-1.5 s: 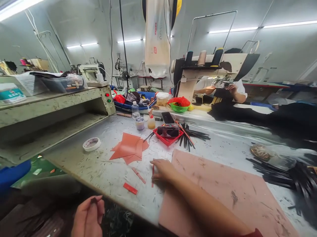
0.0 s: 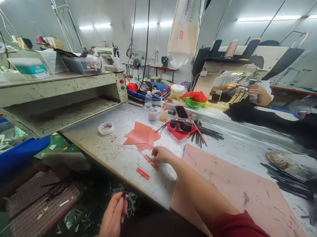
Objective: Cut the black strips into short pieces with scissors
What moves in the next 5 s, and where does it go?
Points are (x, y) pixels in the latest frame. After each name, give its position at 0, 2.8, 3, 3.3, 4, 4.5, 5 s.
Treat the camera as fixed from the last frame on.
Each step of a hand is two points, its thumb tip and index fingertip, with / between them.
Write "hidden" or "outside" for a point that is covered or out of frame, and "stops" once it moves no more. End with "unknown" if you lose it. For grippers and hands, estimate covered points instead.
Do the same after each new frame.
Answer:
scissors with yellow and green handles: hidden outside outside hidden outside (289, 228) outside
long black strips: (123, 196) hidden hidden hidden hidden (249, 233) outside
worn orange strip: (151, 162) (151, 153) stops
right hand: (151, 156)/(151, 154) outside outside outside outside/(259, 235) (263, 219)/(250, 198) outside/(262, 221)

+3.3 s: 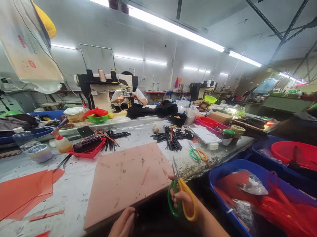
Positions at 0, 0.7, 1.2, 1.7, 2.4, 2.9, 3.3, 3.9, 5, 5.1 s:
scissors with yellow and green handles: (180, 191) (155, 192) (147, 176) (156, 185) (156, 163) (176, 189) (171, 197) (167, 193) (181, 202) (183, 201)
long black strips: hidden hidden (138, 194) (149, 196) (148, 183) (148, 182) (149, 183) (149, 183) (162, 182) (160, 187)
right hand: (175, 193)/(168, 177) (150, 203)/(146, 188) (149, 176)/(143, 170) (152, 190)/(146, 178) (154, 165)/(151, 158) (173, 192)/(171, 197) (168, 201)/(168, 206) (163, 196)/(164, 202) (177, 203)/(175, 211) (178, 201)/(176, 210)

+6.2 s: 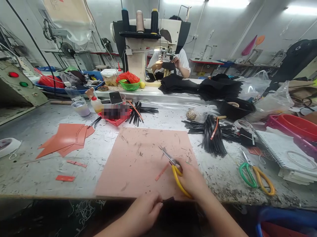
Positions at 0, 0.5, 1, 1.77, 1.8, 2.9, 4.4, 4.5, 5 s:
scissors with yellow and green handles: (175, 169) (180, 188) (177, 167) (205, 207) (204, 209) (183, 208) (178, 163) (177, 162) (202, 200)
long black strips: (168, 200) (169, 196) (162, 186) (163, 176) (163, 176) (164, 177) (164, 178) (164, 175) (164, 174)
left hand: (159, 203)/(160, 210) (162, 199)/(162, 207) (149, 194)/(148, 202) (156, 186)/(151, 194) (156, 186)/(152, 194) (153, 189)/(152, 195) (156, 186)/(153, 195) stops
right hand: (180, 171)/(174, 161) (174, 193)/(172, 177) (176, 170)/(170, 159) (200, 211)/(191, 206) (199, 214)/(191, 210) (176, 212)/(176, 215) (178, 165)/(172, 154) (176, 161)/(173, 153) (195, 202)/(189, 197)

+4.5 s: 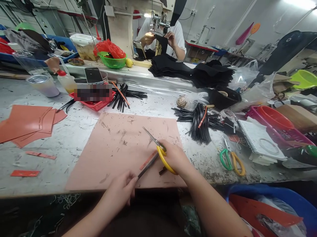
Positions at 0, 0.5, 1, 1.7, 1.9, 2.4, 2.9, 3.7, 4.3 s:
scissors with yellow and green handles: (161, 152) (183, 189) (169, 200) (165, 198) (171, 202) (181, 195) (159, 151) (176, 198) (168, 196)
long black strips: (148, 166) (148, 164) (148, 165) (149, 166) (155, 168) (164, 188) (147, 168) (149, 165) (149, 165)
left hand: (138, 176)/(135, 184) (138, 175)/(135, 184) (138, 176)/(135, 183) (138, 177)/(136, 184) (144, 177)/(142, 183) (159, 188)/(156, 195) (136, 178)/(134, 187) (139, 176)/(137, 186) (140, 177)/(137, 186)
right hand: (161, 151)/(158, 142) (177, 193)/(171, 186) (163, 207)/(163, 208) (158, 203)/(159, 205) (163, 207)/(162, 206) (169, 203)/(166, 184) (160, 151)/(155, 143) (170, 206)/(166, 202) (162, 204)/(161, 203)

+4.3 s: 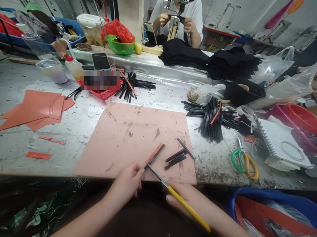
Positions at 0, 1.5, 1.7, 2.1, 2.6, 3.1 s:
scissors with yellow and green handles: (172, 191) (165, 144) (176, 142) (187, 188) (174, 191) (174, 192)
right hand: (166, 198)/(164, 196) (166, 143)/(160, 135) (173, 142)/(171, 133) (180, 193)/(175, 188) (168, 199)/(168, 198) (166, 197)/(166, 198)

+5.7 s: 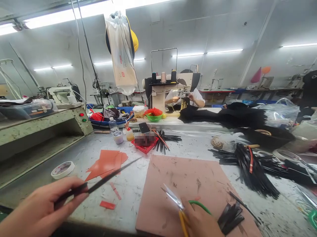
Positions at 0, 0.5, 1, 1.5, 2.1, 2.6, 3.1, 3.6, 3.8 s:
scissors with yellow and green handles: (183, 212) (213, 215) (250, 222) (247, 217) (239, 223) (236, 224) (234, 225) outside outside
long black strips: hidden outside (206, 230) (207, 228) (211, 224) (204, 216) (208, 226) (132, 232) outside
right hand: (193, 217)/(181, 199) (200, 214)/(198, 193) (242, 220)/(229, 194) (225, 212)/(226, 193) (215, 226)/(216, 201) (212, 222)/(213, 199) (210, 225)/(214, 199) outside outside

